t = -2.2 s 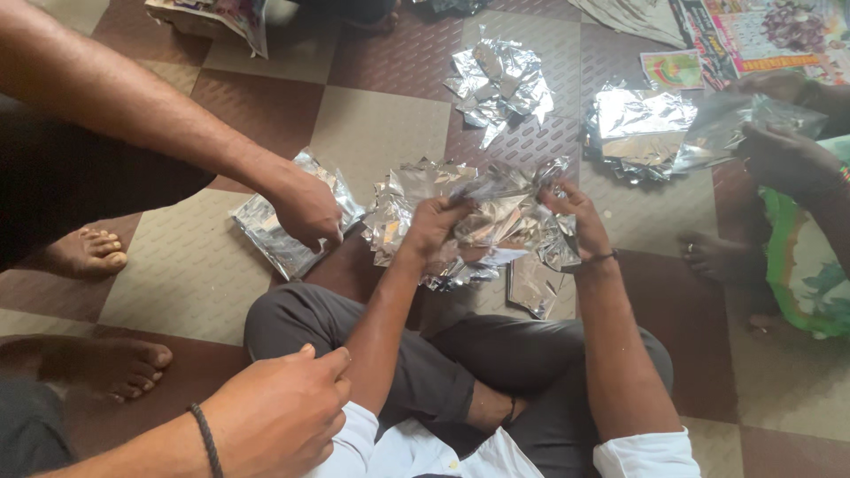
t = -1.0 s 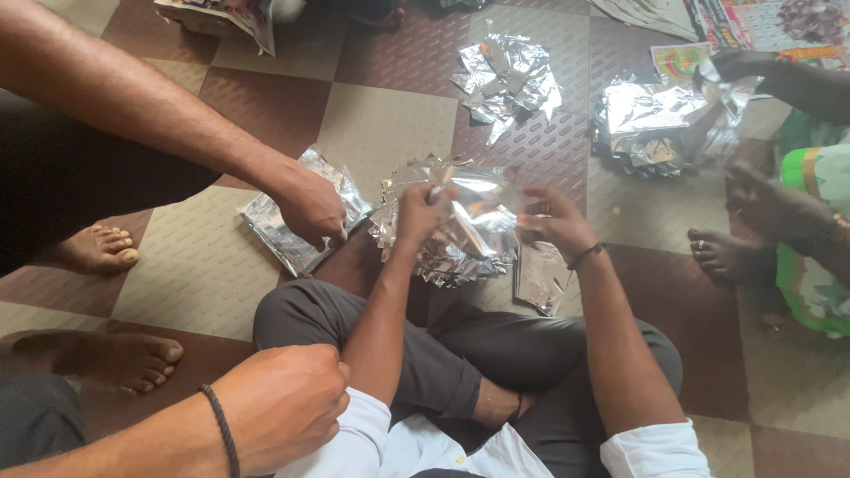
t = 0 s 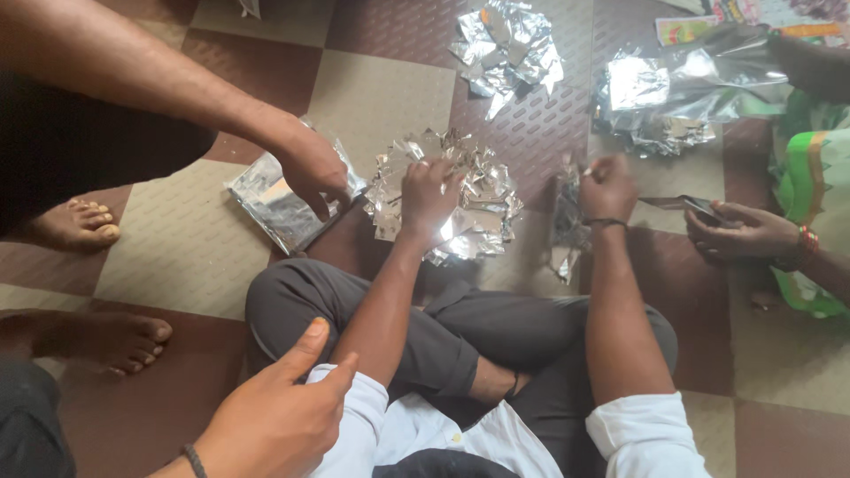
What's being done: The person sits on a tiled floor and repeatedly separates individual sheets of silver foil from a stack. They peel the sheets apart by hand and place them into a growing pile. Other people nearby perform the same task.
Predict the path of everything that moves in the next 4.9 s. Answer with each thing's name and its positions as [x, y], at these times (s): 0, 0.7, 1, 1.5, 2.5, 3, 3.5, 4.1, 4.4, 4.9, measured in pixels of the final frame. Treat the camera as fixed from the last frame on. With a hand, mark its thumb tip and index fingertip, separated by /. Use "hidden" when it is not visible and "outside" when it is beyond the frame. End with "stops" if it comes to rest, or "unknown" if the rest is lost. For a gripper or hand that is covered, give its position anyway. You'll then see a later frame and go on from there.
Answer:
bunch of silver foil sheets: [568, 219] [539, 175] [580, 168] [632, 158] [647, 141] [599, 155] [589, 160] [516, 198] [510, 195] [532, 219]
silver foil sheet: hidden hidden hidden [482, 164] [445, 158] [460, 175] [444, 183] hidden hidden hidden
left hand: [319, 397]/[322, 367] [447, 258]/[451, 251] [472, 188]/[471, 191] [450, 158]/[453, 151] [429, 169]/[426, 175] [439, 169]/[441, 170] [411, 180]/[392, 158] [462, 171]/[465, 167] [463, 170]/[463, 167] [422, 167]/[401, 155]
right hand: [581, 173]/[590, 166] [584, 159]/[592, 145] [523, 179]/[530, 158] [674, 163]/[678, 154] [671, 150]/[674, 138] [631, 151]/[629, 142] [614, 154]/[609, 146] [539, 172]/[533, 169] [529, 182]/[520, 175] [537, 181]/[532, 177]

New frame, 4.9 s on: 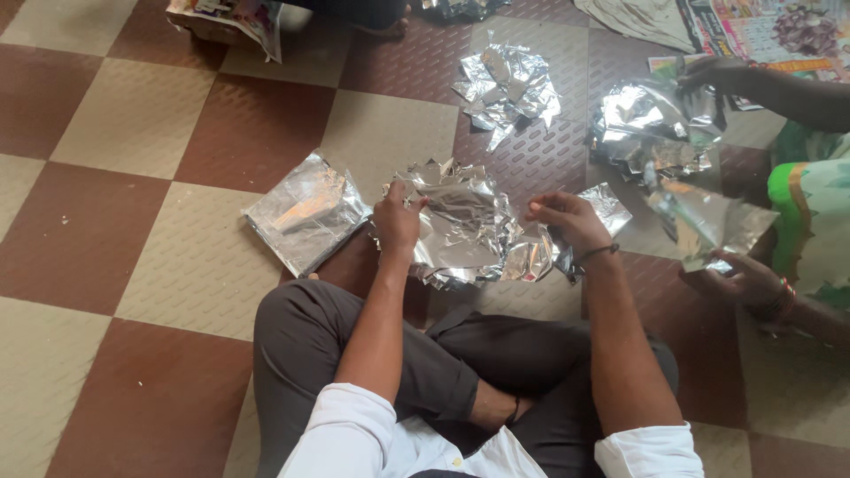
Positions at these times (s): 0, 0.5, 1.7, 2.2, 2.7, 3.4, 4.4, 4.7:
bunch of silver foil sheets: [531, 246] [528, 242] [605, 181] [459, 236] [610, 168] [602, 206] [474, 244] [619, 185]
left hand: [427, 197]/[407, 186] [472, 202]/[462, 189] [412, 152]/[408, 142] [469, 194]/[469, 194] [423, 165]/[424, 161] [443, 193]/[439, 202] [471, 205]/[472, 203] [413, 157]/[416, 157]
right hand: [537, 210]/[533, 205] [537, 197]/[532, 189] [596, 170]/[594, 143] [472, 211]/[470, 198] [653, 161]/[648, 157] [637, 180]/[633, 178] [484, 231]/[480, 225] [641, 167]/[634, 157]

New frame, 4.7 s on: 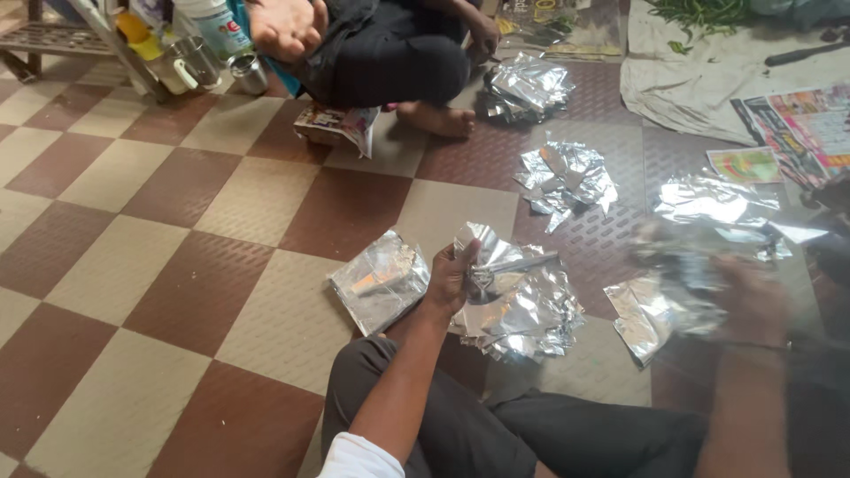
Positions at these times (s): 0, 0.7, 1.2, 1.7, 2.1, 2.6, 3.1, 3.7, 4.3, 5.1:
bunch of silver foil sheets: [684, 272] [698, 260] [674, 260] [573, 299] [565, 299] [631, 311] [578, 301] [588, 303] [613, 317] [594, 315]
left hand: [477, 240]/[481, 240] [510, 269]/[517, 271] [485, 270]/[475, 268] [526, 274]/[531, 256] [531, 263]/[531, 258] [490, 277]/[485, 280] [542, 267]/[518, 242] [537, 275]/[529, 281] [496, 260]/[479, 278] [516, 265]/[495, 248]
right hand: [705, 255]/[698, 246] [728, 267]/[730, 264] [709, 267]/[710, 262] [589, 280]/[578, 278] [581, 281]/[572, 279] [632, 276]/[629, 268] [586, 289]/[572, 268] [590, 285]/[585, 270] [605, 285]/[605, 273] [598, 273]/[596, 263]

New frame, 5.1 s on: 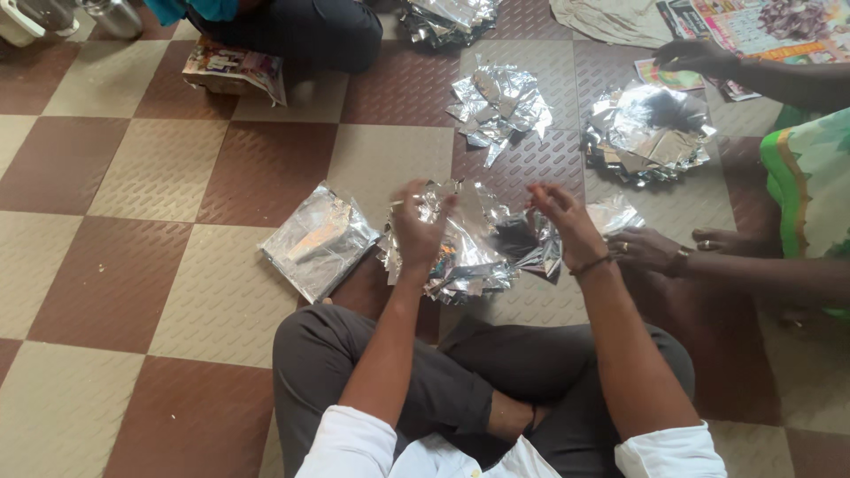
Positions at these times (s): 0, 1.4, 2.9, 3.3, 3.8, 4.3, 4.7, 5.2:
bunch of silver foil sheets: [534, 242] [586, 214] [552, 201] [597, 200] [586, 213] [506, 251] [521, 251] [523, 255]
left hand: [454, 203]/[431, 188] [472, 212]/[474, 206] [443, 190]/[450, 192] [444, 203]/[424, 207] [436, 230]/[399, 208] [483, 217]/[479, 197] [475, 221]/[474, 207] [481, 228]/[483, 219]
right hand: [535, 201]/[533, 189] [596, 185]/[597, 170] [584, 190]/[576, 174] [618, 185]/[624, 162] [608, 180]/[613, 175] [506, 213]/[498, 202] [510, 223]/[503, 209] [510, 223]/[503, 212]

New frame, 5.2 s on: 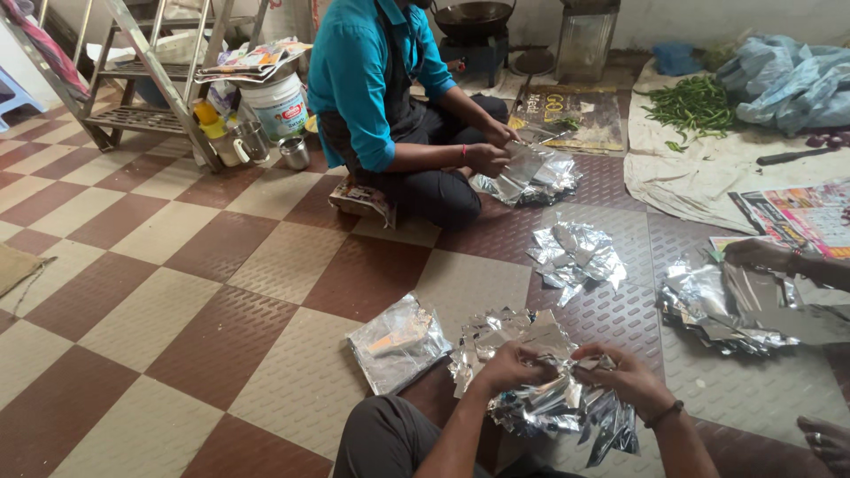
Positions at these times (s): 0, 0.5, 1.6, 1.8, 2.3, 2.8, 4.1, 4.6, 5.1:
bunch of silver foil sheets: [595, 405] [634, 406] [641, 394] [573, 408] [664, 383] [592, 414] [616, 382] [737, 379] [677, 360]
silver foil sheet: hidden hidden [573, 363] [546, 362] [559, 342] hidden hidden hidden hidden
silver foil sheet: hidden hidden hidden hidden hidden hidden [556, 345] [537, 346] [512, 352]
left hand: [553, 367]/[555, 359] [505, 344]/[491, 350] [545, 347]/[538, 355] [547, 347]/[538, 369] [543, 349]/[545, 352] [560, 368]/[568, 361] [544, 347]/[538, 352] [507, 346]/[498, 349] [486, 337]/[476, 334]
right hand: [583, 370]/[575, 357] [637, 360]/[633, 350] [627, 347]/[632, 339] [554, 379]/[564, 363] [694, 356]/[688, 339] [569, 373]/[572, 368] [619, 370]/[622, 349] [774, 356]/[782, 347] [721, 350]/[721, 341]

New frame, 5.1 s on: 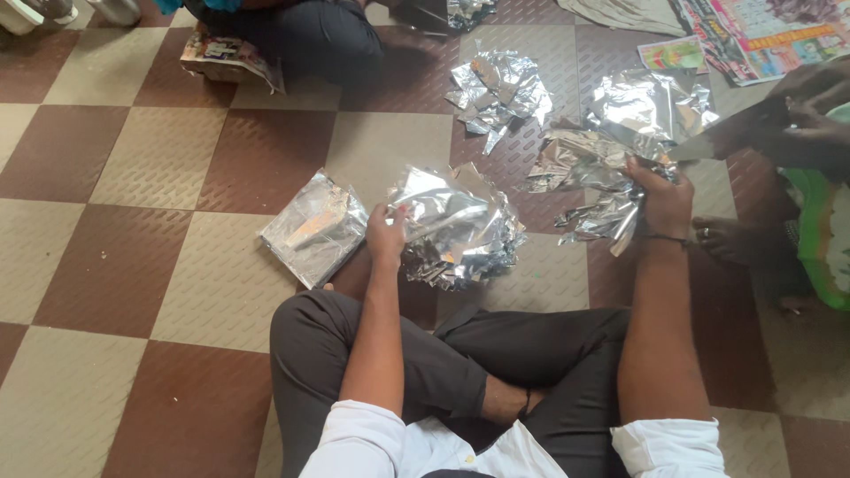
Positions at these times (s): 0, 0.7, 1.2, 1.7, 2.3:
bunch of silver foil sheets: [595, 183] [571, 188] [564, 196] [543, 232] [562, 233]
left hand: [409, 196]/[398, 195] [439, 216]/[417, 199] [459, 217]/[441, 223] [469, 212]/[470, 224] [429, 207]/[398, 196]
right hand: [636, 165]/[636, 156] [607, 166]/[608, 159] [597, 173]/[598, 168] [550, 200]/[543, 195] [570, 192]/[564, 182]

